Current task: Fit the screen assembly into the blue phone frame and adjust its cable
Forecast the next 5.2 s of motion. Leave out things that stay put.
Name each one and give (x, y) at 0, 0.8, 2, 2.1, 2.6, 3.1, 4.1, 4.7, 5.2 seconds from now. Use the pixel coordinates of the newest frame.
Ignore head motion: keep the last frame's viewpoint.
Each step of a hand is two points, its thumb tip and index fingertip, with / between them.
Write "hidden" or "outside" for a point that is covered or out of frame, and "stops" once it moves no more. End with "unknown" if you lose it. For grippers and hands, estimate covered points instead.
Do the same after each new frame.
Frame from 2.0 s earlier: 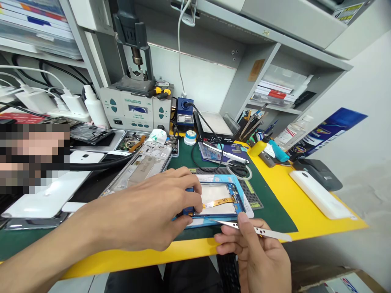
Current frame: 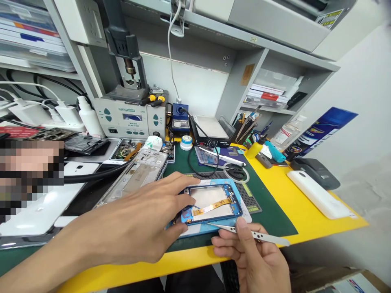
metal tweezers: (252, 234) (251, 234) (249, 230) (248, 229) (250, 232) (247, 230) (254, 203) (239, 188) (247, 146)
left hand: (184, 223)/(196, 211) (184, 224)/(202, 210) (184, 223)/(201, 209) (185, 223)/(201, 205) (184, 223)/(201, 203) (184, 222)/(202, 204) (193, 229)/(199, 204) (176, 226)/(195, 203) unknown
right hand: (231, 224)/(231, 233) (233, 220)/(228, 230) (232, 216)/(229, 229) (231, 218)/(228, 230) (238, 213)/(228, 231) (235, 213)/(229, 229) (235, 192)/(231, 209) (220, 177)/(228, 209) (237, 135)/(245, 162)

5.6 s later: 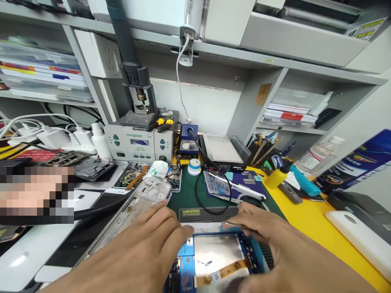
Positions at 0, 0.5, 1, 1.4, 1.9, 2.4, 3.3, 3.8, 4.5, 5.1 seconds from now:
blue phone frame with orange flex cable: (213, 264) (225, 259) (241, 244) (224, 270) (216, 271) (218, 272) (217, 271) (210, 275) (210, 278) (212, 282)
metal tweezers: hidden hidden hidden hidden hidden hidden hidden (229, 258) (239, 262) (247, 243)
left hand: (172, 263)/(195, 248) outside/(194, 232) (180, 229)/(178, 241) (181, 222)/(174, 238) (179, 219)/(178, 231) (197, 253)/(198, 264) (187, 266)/(196, 277) (183, 262)/(199, 273) (195, 247)/(201, 259) (196, 252)/(203, 268)
right hand: (217, 238)/(225, 220) (248, 292)/(228, 234) (260, 274)/(242, 214) outside/(227, 240) outside/(223, 252) outside/(222, 224) outside/(226, 246) (230, 269)/(224, 272) (237, 264)/(224, 269) (220, 253)/(225, 263)

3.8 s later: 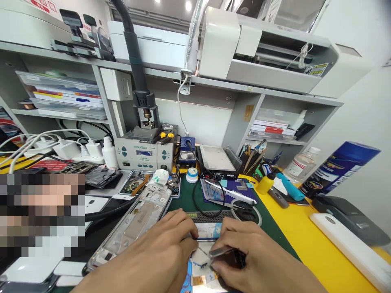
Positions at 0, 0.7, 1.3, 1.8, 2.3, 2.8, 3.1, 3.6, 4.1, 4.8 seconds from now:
blue phone frame with orange flex cable: (205, 265) (204, 264) (206, 264) (209, 265) (210, 268) (211, 266) (211, 266) (213, 267) (209, 270) (212, 256)
metal tweezers: (221, 251) (228, 251) (235, 234) (236, 226) (235, 232) (234, 233) (236, 228) (237, 225) hidden hidden
left hand: (182, 254)/(196, 264) (192, 238)/(197, 249) (193, 239)/(198, 252) (201, 238)/(197, 252) (200, 241)/(198, 257) (202, 241)/(200, 259) (199, 241)/(198, 256) (194, 248)/(194, 266) (172, 211)/(178, 212) (162, 184)/(160, 184)
right hand: (222, 261)/(217, 263) (227, 252)/(216, 257) (212, 243)/(217, 253) (212, 253)/(222, 256) (210, 250)/(216, 257) (216, 254)/(217, 257) (213, 239)/(216, 249) (220, 231)/(220, 239) outside/(221, 233) outside/(226, 239)

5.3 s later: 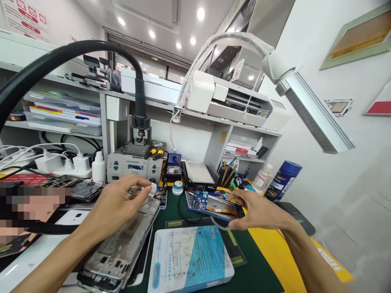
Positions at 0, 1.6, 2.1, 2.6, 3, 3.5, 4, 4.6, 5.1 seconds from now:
blue phone frame with orange flex cable: (216, 206) hidden (200, 176) stops
metal tweezers: hidden hidden (230, 164) (227, 186) (221, 191) (195, 205) (199, 201) (206, 202) (212, 191)
silver phone midframe: (125, 241) (125, 241) (125, 241) (130, 226) (128, 231) (126, 229) (141, 220) (187, 186) (188, 200)
left hand: (152, 186)/(150, 188) (141, 178)/(137, 179) (144, 189)/(140, 188) (146, 224)/(135, 201) (139, 221)/(138, 203) (137, 218)/(136, 201) (161, 203)/(152, 177) (201, 181)/(172, 162) (169, 179)/(164, 190)

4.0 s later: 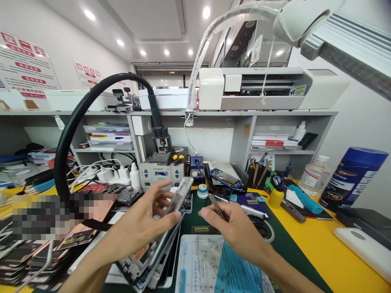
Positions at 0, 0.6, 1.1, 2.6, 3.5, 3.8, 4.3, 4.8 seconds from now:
metal tweezers: (218, 208) (227, 209) (234, 196) (246, 198) stops
silver phone midframe: (164, 225) (206, 192) (206, 208) (216, 227) (219, 228) (220, 230) (218, 230) (217, 231)
left hand: (178, 209)/(171, 183) (218, 185)/(189, 166) (183, 185)/(180, 196) (188, 250)/(183, 195) (188, 253)/(182, 196) (187, 256)/(181, 197) (190, 254)/(178, 195) (187, 255)/(180, 199)
right hand: (200, 207)/(216, 226) (211, 209)/(216, 216) (219, 204)/(223, 209) (235, 210)/(235, 216) (235, 208)/(236, 217) (237, 209)/(236, 217) (234, 209)/(234, 217) (235, 211)/(235, 219)

